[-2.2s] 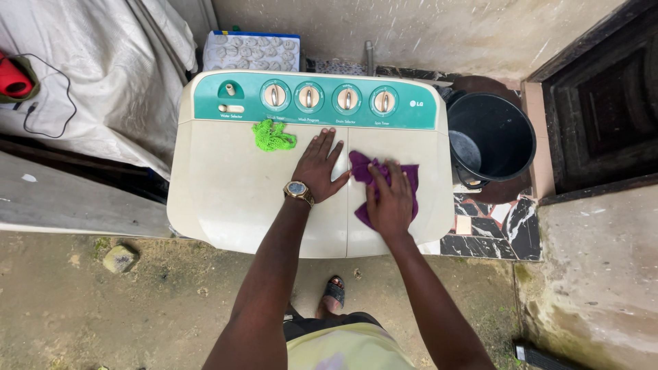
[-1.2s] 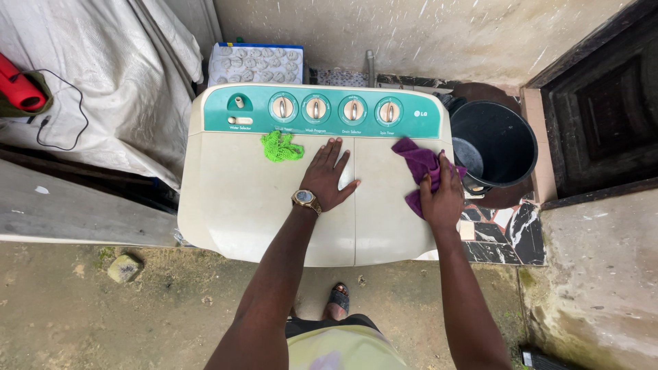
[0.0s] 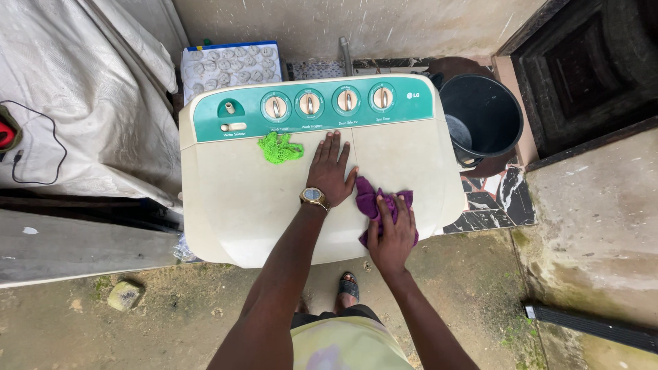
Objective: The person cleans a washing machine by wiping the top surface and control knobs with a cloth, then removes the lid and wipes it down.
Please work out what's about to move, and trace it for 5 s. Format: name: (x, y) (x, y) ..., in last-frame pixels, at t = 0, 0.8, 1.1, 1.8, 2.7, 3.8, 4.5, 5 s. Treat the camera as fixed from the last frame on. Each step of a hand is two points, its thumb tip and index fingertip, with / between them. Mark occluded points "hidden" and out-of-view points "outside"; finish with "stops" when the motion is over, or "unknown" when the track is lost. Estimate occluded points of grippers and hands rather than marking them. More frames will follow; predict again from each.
purple cloth: (383, 210) (387, 156) (413, 144) (402, 199) (364, 186) (362, 149) (393, 208) (423, 189)
left hand: (355, 168)/(346, 142) (354, 169)/(346, 143) (353, 170)/(344, 144) (351, 169)/(342, 143) (346, 162)/(345, 142) (358, 167)/(334, 129) (357, 167)/(337, 135) (355, 166)/(337, 137)
right hand: (375, 219)/(381, 197) (385, 148)/(394, 128) (416, 139)/(431, 122) (402, 207)/(413, 188) (344, 182)/(354, 161) (349, 153)/(357, 137) (391, 215)/(403, 202) (423, 197)/(441, 187)

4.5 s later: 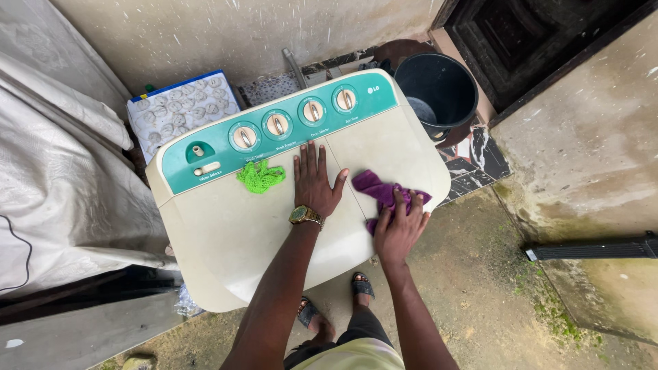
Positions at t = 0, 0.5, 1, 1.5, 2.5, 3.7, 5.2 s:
purple cloth: (390, 199) (413, 175) (419, 153) (412, 123) (383, 70) (402, 176) (332, 168)
green mesh scrubber: (260, 177) (260, 177) (260, 177) (260, 177) (260, 177) (340, 135) (374, 139)
left hand: (345, 170)/(319, 144) (344, 169)/(319, 146) (348, 170)/(321, 145) (353, 163)/(322, 143) (348, 155)/(324, 140) (338, 145)/(341, 125) (253, 272)/(233, 293)
right hand: (390, 207)/(398, 192) (415, 182)/(429, 168) (426, 157)/(437, 143) (419, 121)/(425, 106) (389, 67)/(392, 48) (404, 189)/(395, 174) (324, 174)/(316, 155)

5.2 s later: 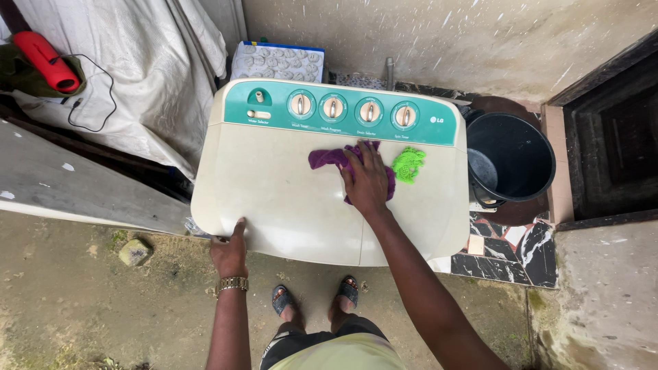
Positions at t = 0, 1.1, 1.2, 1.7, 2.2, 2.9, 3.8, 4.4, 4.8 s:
purple cloth: (355, 169) (346, 211) (346, 211) (346, 211) (341, 214) (353, 224) (364, 235) (295, 259) (303, 231)
cream washing machine lid: (281, 192) (282, 192) (281, 191) (275, 190) (264, 195) (261, 196) (307, 185) (260, 203) (267, 207)
left hand: (244, 221)/(220, 230) (243, 221)/(218, 234) (241, 219)/(218, 235) (226, 212)/(220, 219) (209, 208)/(220, 203) (183, 212)/(197, 202) (245, 221)/(264, 225) (187, 179)/(204, 131) (216, 202)/(219, 183)
right hand: (344, 171)/(346, 150) (337, 219)/(336, 199) (337, 218)/(336, 198) (335, 219)/(338, 198) (339, 218)/(341, 197) (348, 230)/(359, 220) (347, 252)/(378, 203) (311, 281)/(284, 234) (297, 247)/(284, 212)

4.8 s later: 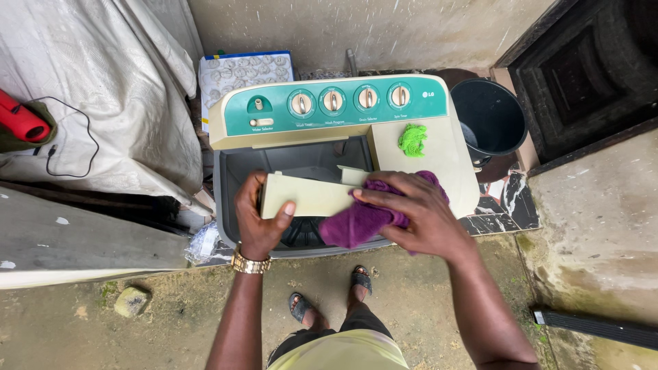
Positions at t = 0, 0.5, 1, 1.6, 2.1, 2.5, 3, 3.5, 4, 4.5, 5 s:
purple cloth: (378, 212) (321, 206) (378, 168) (386, 177) (378, 180) (392, 166) (421, 125) (420, 128) (408, 126) (397, 136) (398, 141)
cream washing machine lid: (329, 200) (329, 204) (313, 195) (308, 186) (296, 180) (306, 181) (320, 179) (318, 183) (322, 192) (324, 205) (303, 207)
left hand: (293, 203)/(279, 188) (279, 214)/(267, 206) (264, 214)/(253, 204) (227, 215)/(232, 205) (195, 222)/(206, 200) (211, 219)/(219, 201) (230, 216)/(233, 194) (222, 200)/(212, 193) (388, 187)/(363, 159) (408, 179)/(375, 170) (361, 197)/(329, 189)
right hand: (372, 229)/(358, 198) (306, 230)/(290, 198) (389, 167)/(391, 142) (400, 161)/(397, 148) (391, 161)/(380, 153) (402, 150)/(393, 138) (435, 123)/(417, 107) (413, 158)/(408, 122) (397, 174)/(394, 129) (402, 174)/(384, 148) (400, 159)/(389, 154)

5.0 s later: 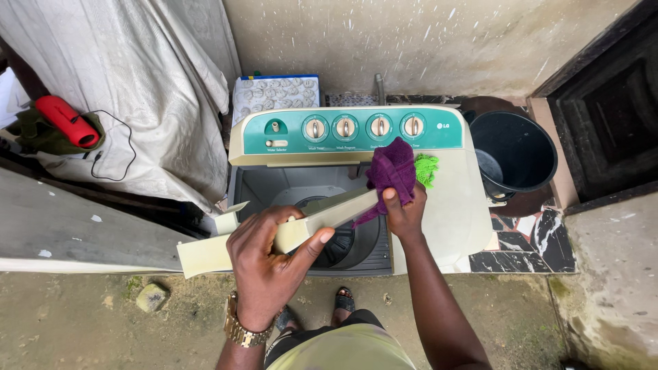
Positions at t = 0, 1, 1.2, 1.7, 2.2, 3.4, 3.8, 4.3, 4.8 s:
purple cloth: (392, 174) (392, 206) (388, 213) (437, 202) (449, 182) (331, 197) (427, 160) (392, 200) (386, 197)
cream washing machine lid: (283, 232) (284, 209) (280, 209) (284, 196) (295, 206) (305, 214) (315, 200) (316, 179) (296, 169)
left hand: (329, 232)/(298, 221) (148, 225)/(155, 213) (133, 218)/(148, 208) (116, 190)/(127, 174) (200, 184)/(206, 177) (307, 233)/(273, 224) (286, 224)/(253, 222) (243, 209)/(215, 213) (200, 196)/(181, 204)
right hand: (389, 193)/(383, 185) (419, 187)/(409, 171) (419, 191)/(410, 174) (442, 200)/(456, 164) (413, 215)/(436, 176) (303, 235)/(328, 208) (418, 169)/(421, 145) (422, 185)/(411, 161) (412, 177)/(400, 169)

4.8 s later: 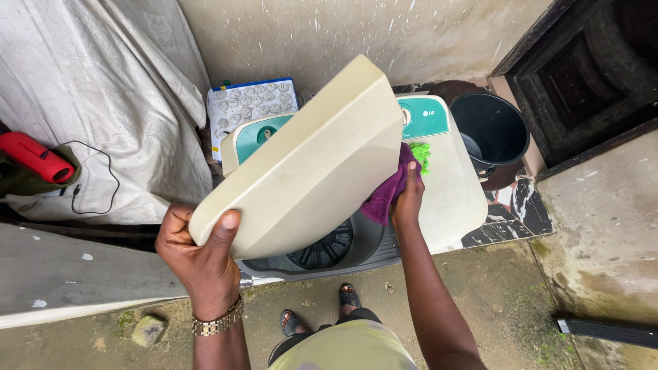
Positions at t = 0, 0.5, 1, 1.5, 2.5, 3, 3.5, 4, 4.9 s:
purple cloth: (392, 187) (402, 193) (412, 198) (444, 193) (430, 197) (427, 192) (437, 196) (401, 223) (478, 195)
cream washing machine lid: (308, 173) (299, 163) (287, 166) (295, 175) (295, 220) (291, 227) (329, 209) (347, 168) (399, 148)
left hand: (232, 214)/(211, 225) (199, 213)/(196, 225) (173, 206)/(184, 222) (175, 200)/(172, 202) (372, 251)/(345, 199) (352, 250)/(322, 208) (334, 240)/(293, 197) (294, 208)/(272, 182) (360, 170)/(328, 130)
right hand: (415, 164)/(399, 158) (430, 174)/(407, 158) (434, 179)/(415, 163) (426, 169)/(425, 157) (455, 210)/(432, 190) (434, 192)/(435, 178) (461, 159)/(436, 147) (423, 178)/(403, 170) (495, 170)/(482, 173)

